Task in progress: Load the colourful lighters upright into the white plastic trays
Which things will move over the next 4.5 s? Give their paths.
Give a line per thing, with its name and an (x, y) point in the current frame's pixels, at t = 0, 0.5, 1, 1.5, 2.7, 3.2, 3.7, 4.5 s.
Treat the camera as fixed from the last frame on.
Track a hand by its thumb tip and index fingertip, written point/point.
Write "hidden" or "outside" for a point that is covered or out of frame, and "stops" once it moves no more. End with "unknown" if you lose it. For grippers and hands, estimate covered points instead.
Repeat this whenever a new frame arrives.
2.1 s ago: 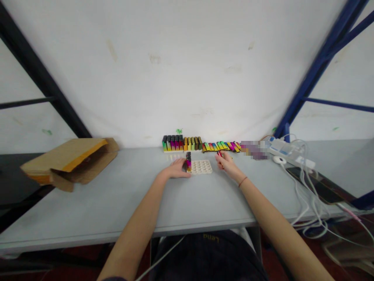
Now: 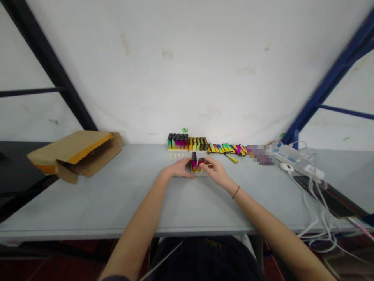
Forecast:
yellow lighter: (231, 158) (231, 158) (230, 157) hidden hidden hidden (221, 158) (202, 158)
right hand: (199, 164)/(199, 162) (194, 166)/(197, 168) (227, 156)/(228, 154) (227, 157)/(225, 156) unknown

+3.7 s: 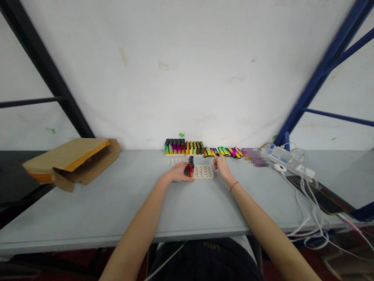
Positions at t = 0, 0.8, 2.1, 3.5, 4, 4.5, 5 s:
yellow lighter: (216, 161) (198, 162) (194, 161) stops
blue and yellow lighter: hidden hidden hidden (207, 161) (208, 162) (215, 160) (213, 161)
right hand: (215, 154)/(214, 161) (196, 162)/(195, 163) (233, 162)/(235, 156) (220, 170)/(221, 165) (208, 163)/(209, 163) (212, 163)/(210, 159) (208, 163)/(209, 159)

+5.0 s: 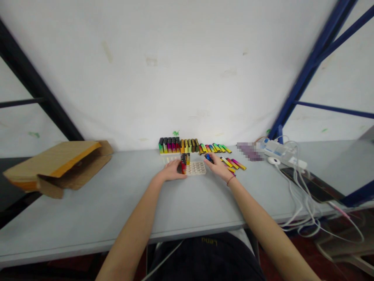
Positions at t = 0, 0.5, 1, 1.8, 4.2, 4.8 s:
blue and yellow lighter: (209, 158) (208, 157) (217, 158) (206, 160) (189, 162) (189, 162)
purple and yellow lighter: (231, 173) (231, 173) (231, 173) (231, 173) (217, 151) (220, 156)
right hand: (204, 160)/(205, 157) (207, 154)/(205, 157) (218, 152)/(216, 160) (204, 154)/(205, 158) (218, 152)/(220, 152) (212, 151)/(218, 154)

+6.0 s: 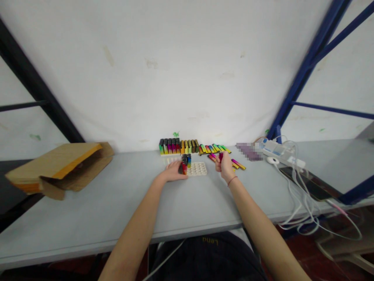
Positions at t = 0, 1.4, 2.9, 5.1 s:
purple and yellow lighter: (221, 158) (195, 163) (189, 164) (189, 164)
magenta and yellow lighter: hidden (227, 167) (220, 164) (220, 159)
right hand: (222, 148)/(220, 159) (196, 163)/(194, 160) (220, 164)/(218, 164) (218, 148)/(216, 161)

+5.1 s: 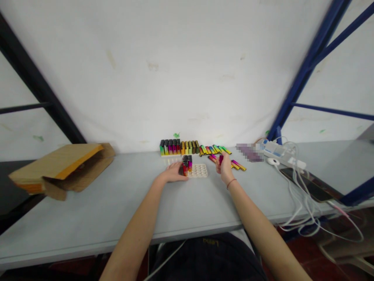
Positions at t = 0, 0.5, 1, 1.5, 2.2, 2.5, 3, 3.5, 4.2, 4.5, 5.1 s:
magenta and yellow lighter: (221, 160) (214, 161) (193, 166) (192, 167) stops
red and yellow lighter: (212, 159) (212, 159) (212, 159) (212, 159) (212, 158) (212, 162) (213, 161) (214, 159) (216, 161) (218, 161) (204, 159)
right hand: (219, 149)/(216, 162) (214, 151)/(211, 161) (192, 169)/(191, 166) (192, 169)/(190, 167) (209, 163)/(208, 160) (211, 164)/(211, 164) unknown

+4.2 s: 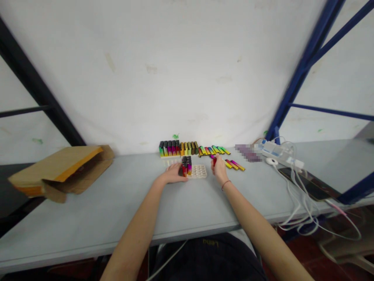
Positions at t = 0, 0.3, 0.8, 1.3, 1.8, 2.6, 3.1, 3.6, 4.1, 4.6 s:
red and yellow lighter: (216, 162) (217, 162) (203, 160) (192, 169) (189, 171) stops

